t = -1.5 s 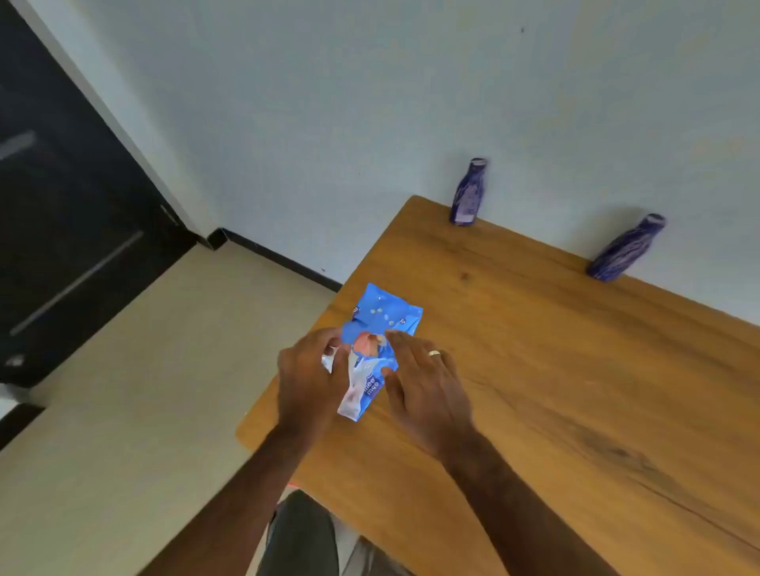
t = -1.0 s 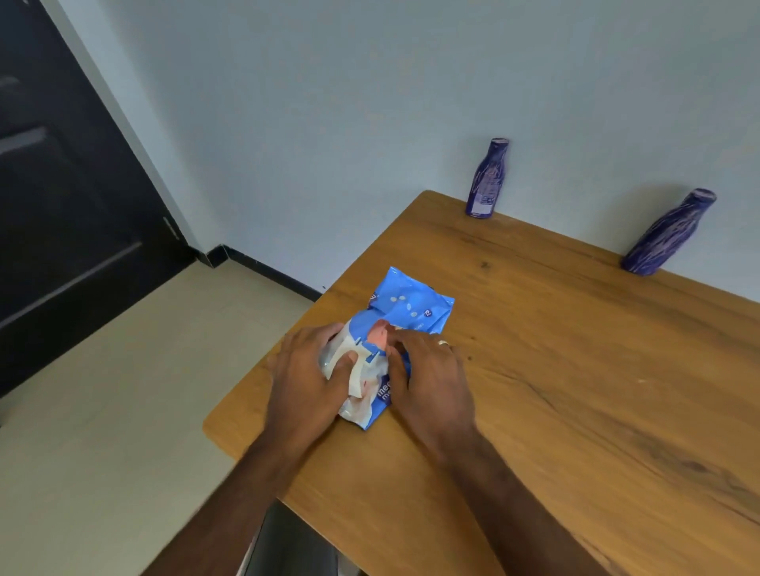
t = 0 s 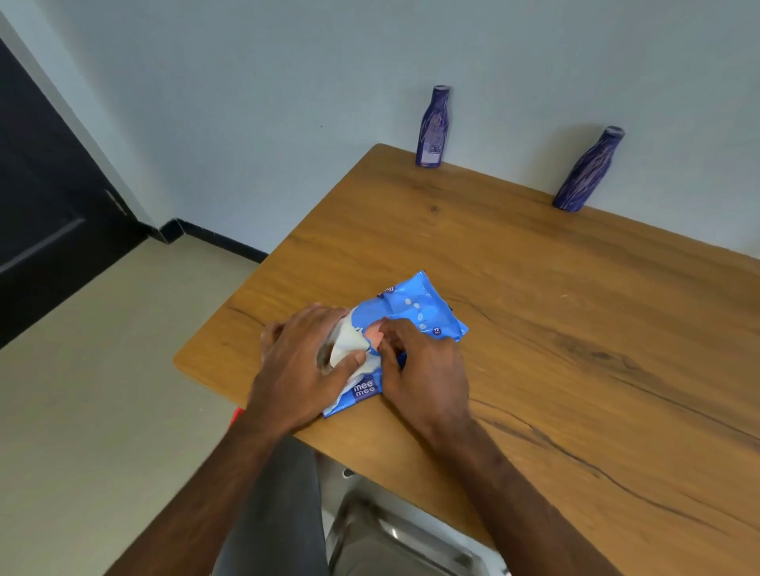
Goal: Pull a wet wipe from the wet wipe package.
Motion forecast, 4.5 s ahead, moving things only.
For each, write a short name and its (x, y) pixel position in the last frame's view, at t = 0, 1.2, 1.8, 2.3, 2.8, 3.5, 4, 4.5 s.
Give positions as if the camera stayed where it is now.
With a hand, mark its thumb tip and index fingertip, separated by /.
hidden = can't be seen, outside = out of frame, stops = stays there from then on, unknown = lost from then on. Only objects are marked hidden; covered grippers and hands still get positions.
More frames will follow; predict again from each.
blue wet wipe package: (375, 344) (374, 346) (376, 346) (368, 348) (376, 347) (384, 346) (394, 348) (406, 330)
peach wet wipe: (374, 335) (376, 333) (386, 339) (381, 326) (381, 325) (386, 327) (397, 319) (419, 303)
left hand: (360, 352)/(343, 313) (364, 356)/(345, 316) (359, 362)/(347, 305) (353, 353)/(357, 291) (351, 345)/(363, 311) (384, 333)/(380, 311) (401, 319)/(394, 304) (403, 313)/(400, 302)
right hand: (391, 346)/(387, 337) (391, 344)/(385, 341) (407, 354)/(400, 350) (378, 339)/(368, 325) (391, 333)/(387, 343) (398, 326)/(409, 323) (408, 309)/(403, 322) (432, 297)/(433, 293)

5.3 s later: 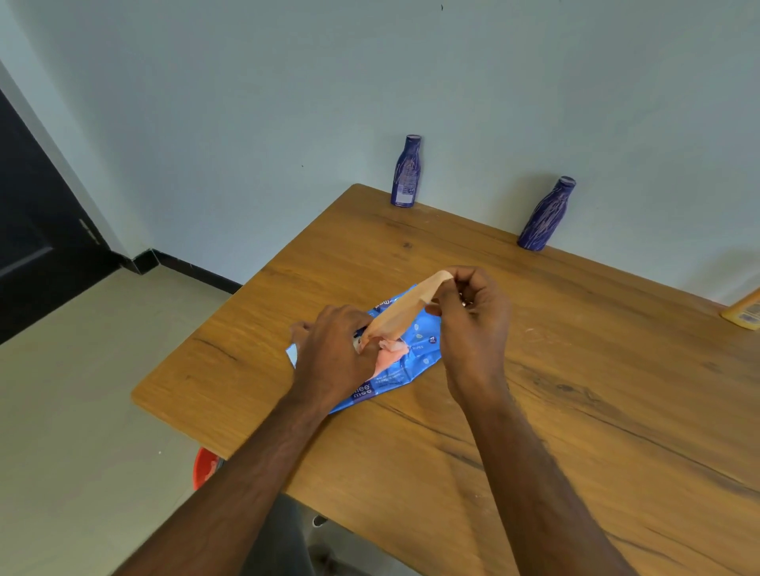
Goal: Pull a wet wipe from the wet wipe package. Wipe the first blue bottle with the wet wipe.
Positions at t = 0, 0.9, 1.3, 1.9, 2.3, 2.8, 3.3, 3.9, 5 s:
blue wet wipe package: (380, 359) (362, 347) (357, 342) stops
peach wet wipe: (401, 311) (474, 270) (472, 260) (438, 278) (461, 273) (458, 253) (431, 234) (450, 210) (564, 312)
dark blue lotion bottle: (406, 172) (406, 172) (406, 172) (406, 172) (406, 172) (406, 172) (406, 172) (408, 171) (492, 312)
left hand: (377, 337)/(372, 326) (390, 284)/(387, 275) (451, 272)/(450, 268) (439, 245)/(446, 248) (451, 238)/(451, 215) (444, 219)/(448, 216) (445, 195)/(450, 198) (420, 169)/(396, 148) (502, 306)/(496, 285)
right hand: (446, 279)/(437, 277) (500, 170)/(490, 164) (535, 188)/(533, 193) (483, 252)/(484, 246) (490, 242)/(483, 227) (493, 242)/(495, 244) (445, 205)/(442, 212) (467, 185)/(464, 187) (589, 299)/(569, 297)

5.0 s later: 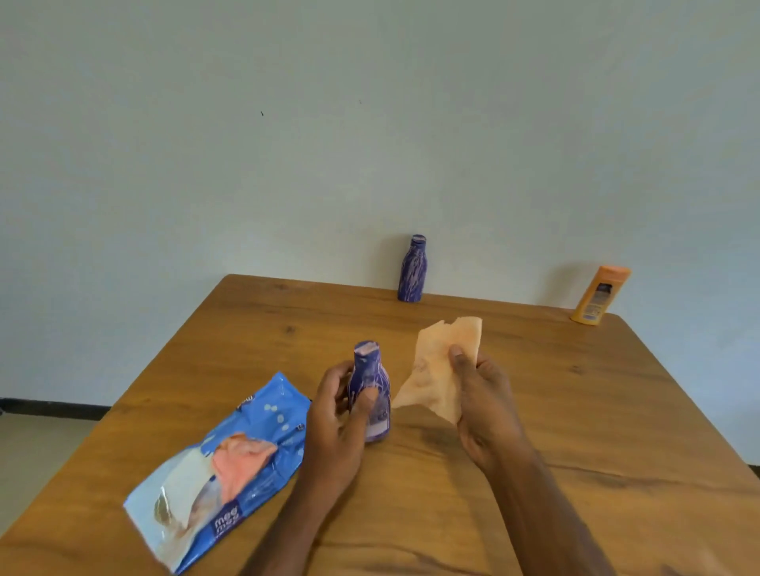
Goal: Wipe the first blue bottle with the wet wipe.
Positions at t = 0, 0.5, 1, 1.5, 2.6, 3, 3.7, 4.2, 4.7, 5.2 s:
peach wet wipe: (437, 368) (454, 391) (474, 424) (522, 487) (533, 424) (559, 435) (521, 416) (441, 376) (368, 370) (357, 400)
dark blue lotion bottle: (370, 391) (382, 425) (391, 441) (391, 441) (391, 441) (391, 441) (391, 441) (384, 429) (379, 426) (371, 442)
left hand: (373, 386)/(366, 364) (390, 438)/(372, 401) (386, 480)/(346, 437) (486, 455)/(491, 456) (519, 418)/(514, 397) (523, 401)/(573, 405) (447, 326)/(433, 285) (390, 443)/(371, 397) (383, 433)/(382, 402) (392, 437)/(379, 417)
right hand: (453, 351)/(438, 351) (469, 377)/(453, 374) (480, 424)/(471, 399) (514, 449)/(499, 438) (551, 425)/(578, 370) (627, 444)/(637, 424) (531, 407)/(529, 398) (448, 370)/(444, 362) (396, 392)/(379, 358) (390, 436)/(359, 389)

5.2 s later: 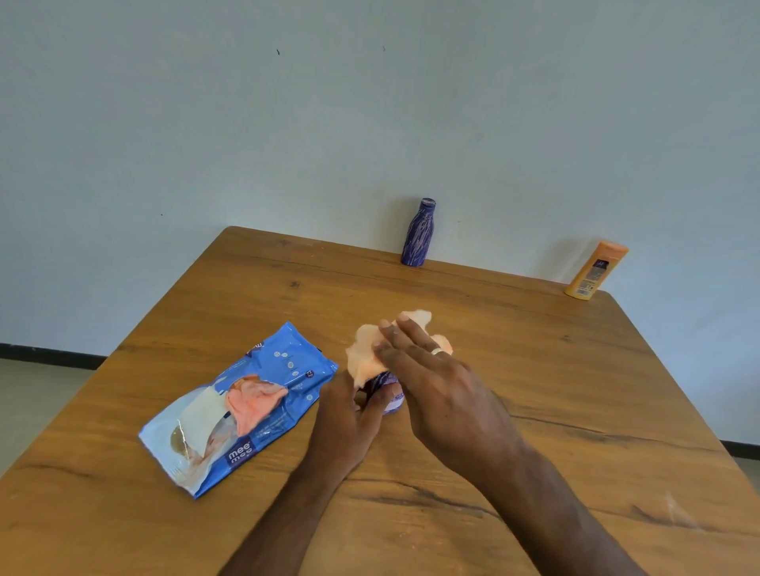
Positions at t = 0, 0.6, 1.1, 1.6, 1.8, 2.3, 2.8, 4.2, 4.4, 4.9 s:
peach wet wipe: (374, 347) (445, 317) (382, 343) (439, 332) (390, 322) (384, 334) (410, 356) (396, 341) (385, 336) (442, 361)
dark blue lotion bottle: (385, 386) (395, 373) (391, 379) (386, 383) (377, 382) (379, 395) (376, 379) (368, 386) (368, 392) (365, 367)
left hand: (403, 383)/(392, 365) (393, 383)/(393, 352) (394, 382)/(393, 361) (385, 376)/(384, 353) (382, 378)/(389, 353) (380, 375)/(386, 360) (369, 368)/(372, 344) (384, 380)/(392, 358) (371, 375)/(379, 360) (380, 367)/(362, 343)
right hand: (404, 381)/(377, 336) (461, 311)/(440, 315) (409, 356)/(384, 335) (442, 345)/(431, 327) (394, 363)/(397, 323) (392, 369)/(386, 330) (424, 359)/(404, 364) (385, 366)/(375, 335) (378, 369)/(364, 340) (462, 356)/(447, 350)

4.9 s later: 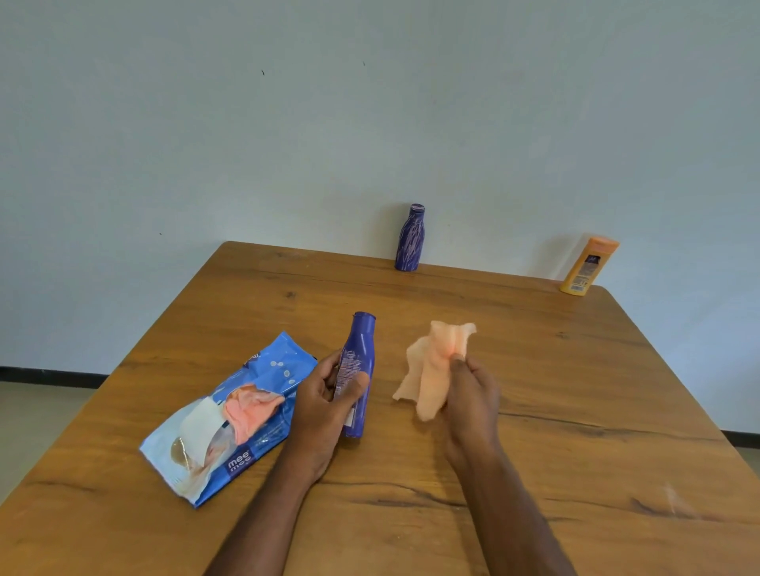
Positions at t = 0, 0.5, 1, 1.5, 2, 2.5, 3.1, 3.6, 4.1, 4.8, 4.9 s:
peach wet wipe: (435, 362) (394, 357) (394, 336) (361, 334) (393, 321) (355, 341) (375, 334) (421, 351) (419, 339) (377, 343) (373, 341)
dark blue lotion bottle: (356, 372) (363, 375) (356, 369) (350, 380) (360, 371) (346, 387) (358, 366) (374, 386) (382, 390) (357, 390) (364, 388)
left hand: (371, 371)/(355, 348) (362, 374)/(366, 356) (346, 364)/(363, 356) (340, 361)/(362, 359) (348, 360)/(368, 354) (371, 376)/(372, 368) (382, 384)/(362, 341) (374, 384)/(362, 359) (385, 383)/(382, 349) (381, 386)/(379, 363) (385, 387)/(373, 353)
right hand: (454, 357)/(439, 352) (397, 351)/(377, 355) (411, 339)/(391, 335) (380, 343)/(359, 352) (384, 345)/(364, 349) (355, 362)/(338, 356) (377, 362)/(362, 350) (426, 356)/(414, 345) (409, 355)/(388, 354) (367, 377)/(348, 351) (372, 364)/(356, 345)

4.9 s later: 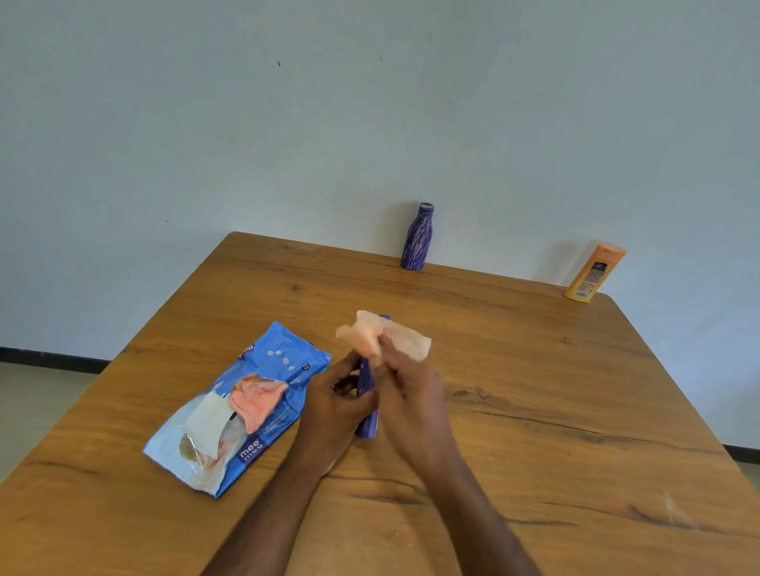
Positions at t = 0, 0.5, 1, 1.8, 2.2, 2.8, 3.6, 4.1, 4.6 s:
peach wet wipe: (380, 337) (377, 340) (391, 332) (414, 344) (376, 428) (367, 386) (374, 368) (379, 393) (416, 442)
dark blue lotion bottle: (368, 384) (360, 378) (364, 383) (369, 402) (360, 387) (362, 424) (374, 390) (384, 411) (381, 402)
left hand: (389, 384)/(379, 350) (359, 356)/(377, 351) (346, 358)/(373, 357) (347, 361)/(362, 360) (344, 360)/(362, 363) (361, 356)/(377, 359) (373, 366)/(374, 351) (374, 358)/(376, 351) (366, 356)/(378, 350)
right hand: (378, 360)/(363, 341) (375, 370)/(367, 343) (392, 361)/(390, 327) (416, 367)/(405, 345) (395, 466)/(369, 459) (374, 428)/(354, 397) (386, 398)/(375, 364) (394, 413)/(377, 384) (433, 452)/(412, 454)

